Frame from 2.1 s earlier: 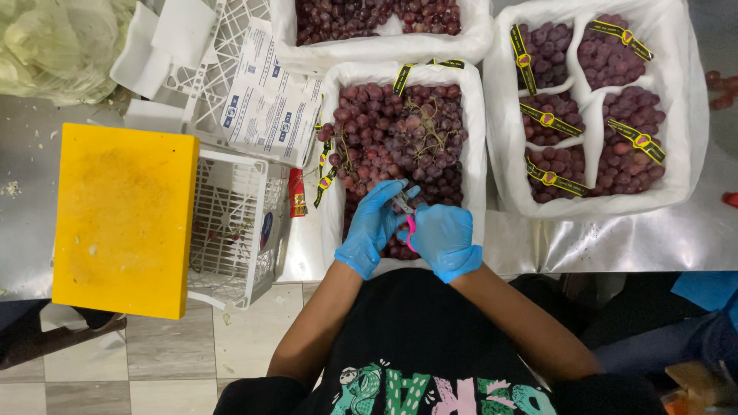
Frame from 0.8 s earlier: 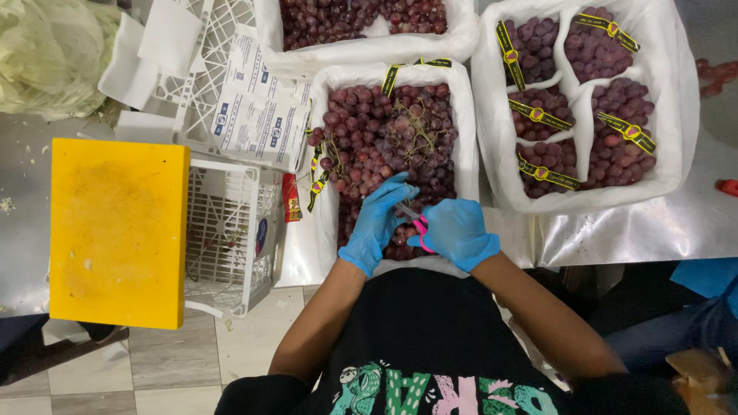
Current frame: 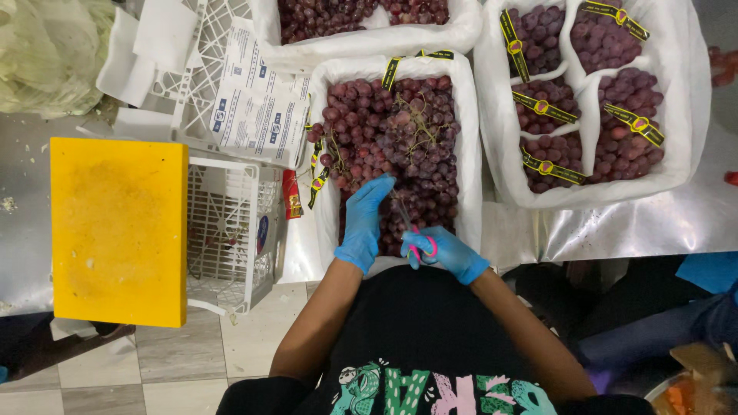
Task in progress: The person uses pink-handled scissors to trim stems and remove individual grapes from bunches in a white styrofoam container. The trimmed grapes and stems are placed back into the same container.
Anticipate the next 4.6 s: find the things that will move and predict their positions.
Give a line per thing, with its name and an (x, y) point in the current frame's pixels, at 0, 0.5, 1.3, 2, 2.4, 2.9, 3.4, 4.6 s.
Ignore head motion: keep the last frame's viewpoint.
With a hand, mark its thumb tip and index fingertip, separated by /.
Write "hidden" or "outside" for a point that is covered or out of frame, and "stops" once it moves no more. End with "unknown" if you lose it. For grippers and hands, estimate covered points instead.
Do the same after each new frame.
pink-handled scissors: (413, 231) (420, 221) (429, 221) (414, 221) (419, 226) (411, 193) (422, 184) (423, 226)
small red grape sprig: (392, 198) (405, 195) (402, 196) (396, 199) (381, 205) (390, 216) (402, 206) (401, 188)
left hand: (390, 184)/(391, 176) (399, 187)/(403, 181) (386, 189)/(386, 195) (392, 203)/(392, 206) (374, 208)/(374, 208) (379, 217)/(385, 219) (411, 215)/(411, 192) (389, 183)/(394, 181)
right hand: (405, 234)/(400, 250) (409, 223)/(402, 235) (415, 237)/(427, 240) (403, 239)/(405, 238) (411, 240)/(411, 244) (414, 172)/(378, 184) (416, 171)/(391, 178) (412, 247)/(426, 251)

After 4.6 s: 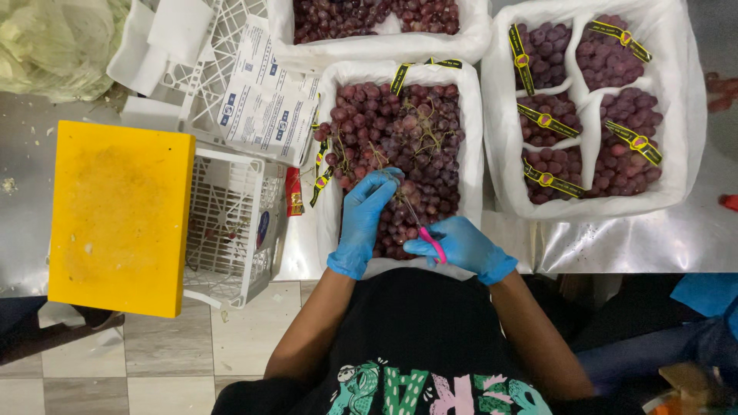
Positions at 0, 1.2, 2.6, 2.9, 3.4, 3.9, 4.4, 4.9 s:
pink-handled scissors: (422, 231) (420, 226) (421, 211) (422, 235) (432, 228) (429, 229) (430, 229) (421, 230)
right hand: (410, 251)/(424, 256) (404, 246)/(415, 245) (449, 204)/(415, 233) (437, 242)/(418, 266) (419, 247)/(425, 247) (416, 253)/(435, 245) (415, 249)/(433, 244) (406, 254)/(434, 241)

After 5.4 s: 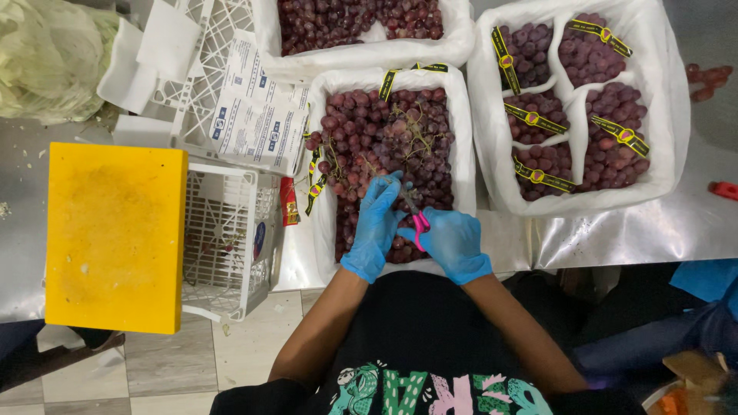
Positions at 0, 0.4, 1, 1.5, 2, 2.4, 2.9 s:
pink-handled scissors: (417, 217) (428, 234) (431, 227) (430, 228) (450, 243) (485, 225) (475, 225)
small red grape sprig: (405, 194) (402, 190) (407, 200) (404, 202) (371, 196) (308, 196) (253, 207)
left hand: (394, 186)/(392, 183) (380, 185)/(379, 181) (392, 187)/(393, 188) (395, 187)/(395, 186) (379, 200)/(380, 202) (314, 207)/(315, 201) (261, 212)/(258, 211)
right hand: (401, 231)/(426, 225) (420, 240)/(415, 251) (417, 246)/(428, 241) (414, 254)/(444, 239) (439, 260)/(462, 250) (468, 238)/(495, 228) (459, 235)/(481, 223)

